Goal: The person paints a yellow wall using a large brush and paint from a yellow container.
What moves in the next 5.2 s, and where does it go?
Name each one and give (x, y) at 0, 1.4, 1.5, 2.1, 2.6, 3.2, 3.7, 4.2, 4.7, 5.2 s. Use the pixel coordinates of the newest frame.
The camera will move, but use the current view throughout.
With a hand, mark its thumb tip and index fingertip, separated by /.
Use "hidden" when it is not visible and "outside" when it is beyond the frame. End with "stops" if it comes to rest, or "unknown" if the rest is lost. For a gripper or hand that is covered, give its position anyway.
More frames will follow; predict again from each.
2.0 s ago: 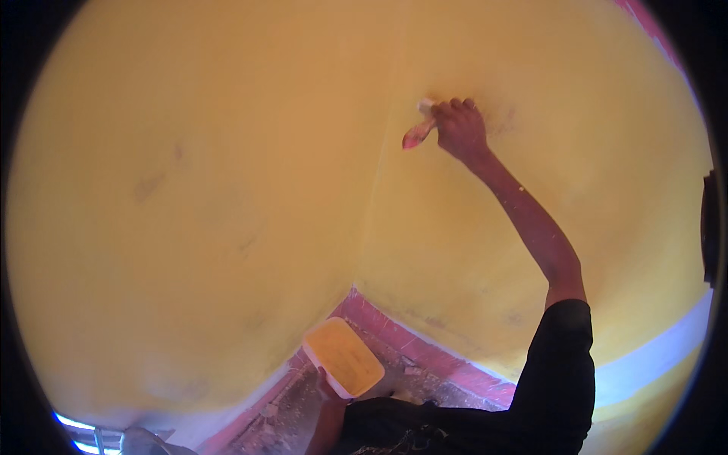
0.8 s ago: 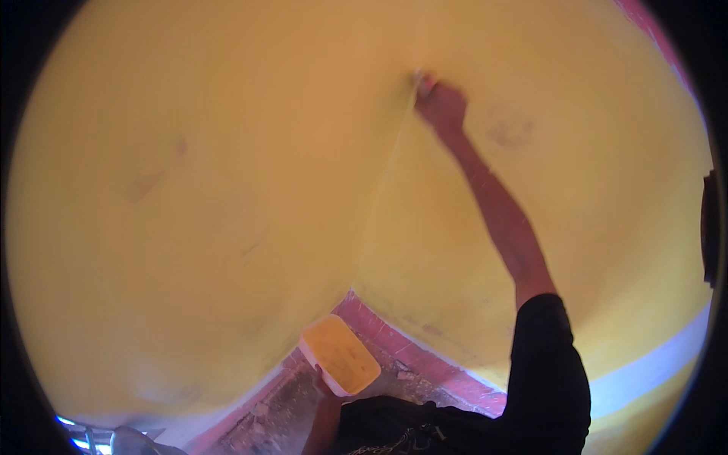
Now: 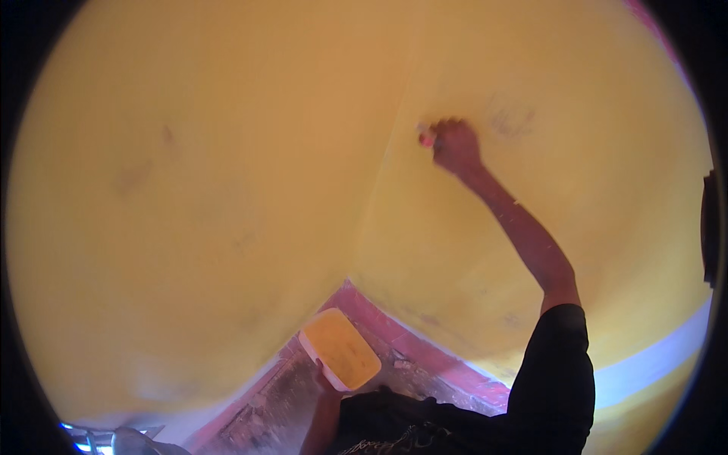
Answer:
paintbrush with red-tipped handle: (428, 135) (386, 254) (385, 254) (419, 146) (372, 203) (375, 186) (385, 112) (367, 206) (378, 178) (379, 139)
rectangular tub of yellow paint: (339, 349) (320, 376) (320, 378) (325, 371) (330, 365) (334, 360) (337, 362) (335, 364) (338, 364) (333, 360)
left hand: (316, 361)/(335, 341) (299, 387)/(314, 372) (298, 389)/(313, 373) unknown
right hand: (441, 144)/(438, 137) (379, 253)/(382, 249) (376, 252)/(380, 248) (405, 146)/(409, 141) (382, 206)/(379, 198) (391, 183)/(385, 175) (403, 117)/(392, 108) (380, 207)/(377, 201) (392, 175)/(382, 164) (395, 153)/(390, 144)

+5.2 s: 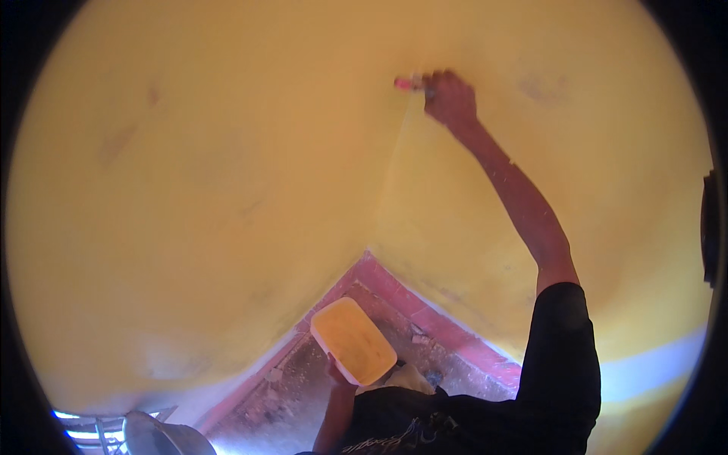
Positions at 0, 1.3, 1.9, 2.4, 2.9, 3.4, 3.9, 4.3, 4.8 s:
paintbrush with red-tipped handle: (415, 83) (400, 145) (436, 81) outside (421, 162) (409, 180) outside (408, 173) outside
left hand: (326, 354)/(347, 334) (330, 343)/(353, 324) stops
right hand: (434, 99)/(428, 89) (423, 150)/(417, 144) (465, 80)/(448, 64) (501, 9)/outside (442, 163)/(434, 155) (426, 180)/(414, 168) outside (428, 175)/(417, 167) outside

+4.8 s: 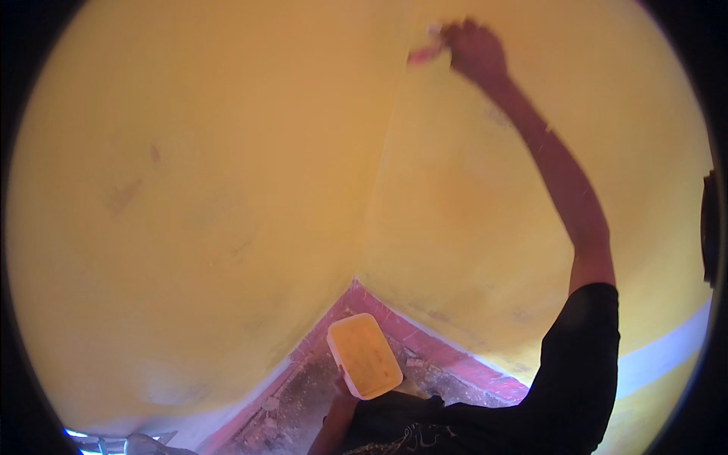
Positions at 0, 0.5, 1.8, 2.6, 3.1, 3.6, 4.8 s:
paintbrush with red-tipped handle: (435, 48) (439, 48) (396, 167) (404, 122) (427, 140) outside (397, 216)
right hand: (458, 48)/(445, 33) (458, 60)/(449, 51) (421, 172)/(412, 168) (430, 133)/(423, 125) (443, 134)/(428, 122) (474, 3)/outside (413, 217)/(404, 208)

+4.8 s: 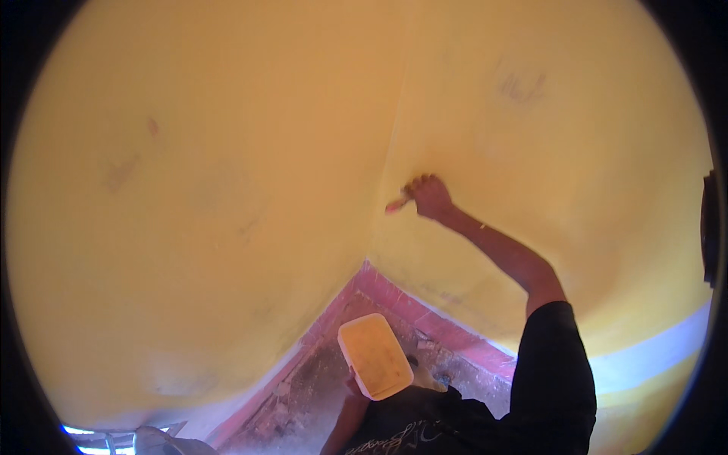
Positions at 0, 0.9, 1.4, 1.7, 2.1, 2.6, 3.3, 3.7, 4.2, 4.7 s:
paintbrush with red-tipped handle: (403, 199) (400, 349) (394, 360) (408, 341) (427, 359) (444, 361) (452, 351) (458, 365) (514, 320) (500, 256)
rectangular tub of yellow paint: hidden (361, 358) (380, 345) (392, 349) (407, 359) (424, 361) (424, 356) (425, 365) (444, 350) (416, 379)
right hand: (420, 200)/(410, 190) (387, 354)/(389, 343) (394, 366)/(399, 358) (409, 351)/(413, 343) (430, 364)/(432, 359) (444, 370)/(451, 363) (447, 361)/(455, 351) (450, 369)/(455, 362) (504, 317)/(509, 306) (505, 264)/(504, 246)

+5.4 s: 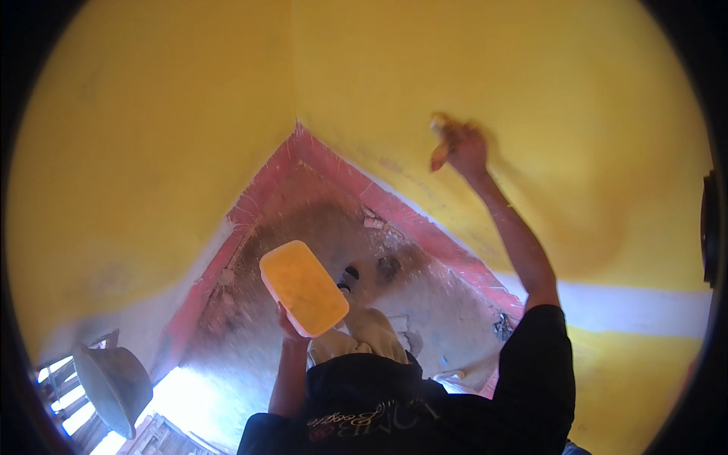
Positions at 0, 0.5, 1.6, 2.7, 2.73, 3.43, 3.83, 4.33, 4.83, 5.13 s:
paintbrush with red-tipped handle: (440, 141) (408, 169) (442, 119) (476, 27) (475, 22) (448, 57) (403, 110) (380, 144) (411, 122) (411, 134)
rectangular tub of yellow paint: (304, 288) (300, 313) (296, 315) (304, 315) (304, 314) (319, 319) (314, 321) (314, 314) stops
left hand: (277, 303)/(299, 279) (277, 323)/(294, 304) (270, 325)/(291, 307) (284, 326)/(299, 310) (284, 326)/(299, 310) (298, 332)/(311, 315) (297, 333)/(307, 320) (295, 324)/(306, 310) (297, 320)/(310, 306) (299, 319)/(311, 305)
right hand: (448, 143)/(447, 127) (421, 166)/(416, 157) (460, 114)/(449, 97) (494, 30)/(486, 18) (488, 39)/(480, 25) (462, 67)/(458, 54) (421, 109)/(412, 101) (399, 136)/(391, 130) (427, 119)/(418, 107) (424, 132)/(415, 123)

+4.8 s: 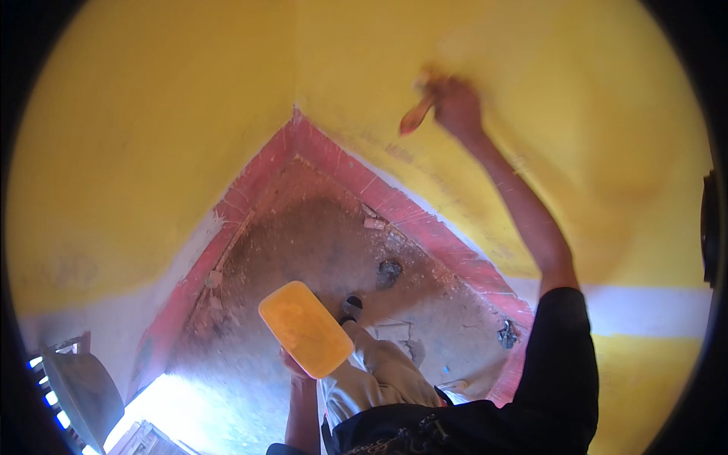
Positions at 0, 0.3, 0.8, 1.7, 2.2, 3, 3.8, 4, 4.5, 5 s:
paintbrush with red-tipped handle: (423, 104) (422, 119) (385, 151) (422, 86) (383, 137) (408, 144) (398, 135) (450, 51) (392, 107) (386, 127)
right hand: (443, 100)/(432, 86) (438, 117)/(427, 106) (403, 143)/(396, 136) (436, 87)/(426, 72) (403, 128)/(394, 118) (429, 135)/(421, 126) (414, 129)/(404, 120) (462, 57)/(451, 39) (412, 100)/(400, 88) (405, 119)/(395, 109)

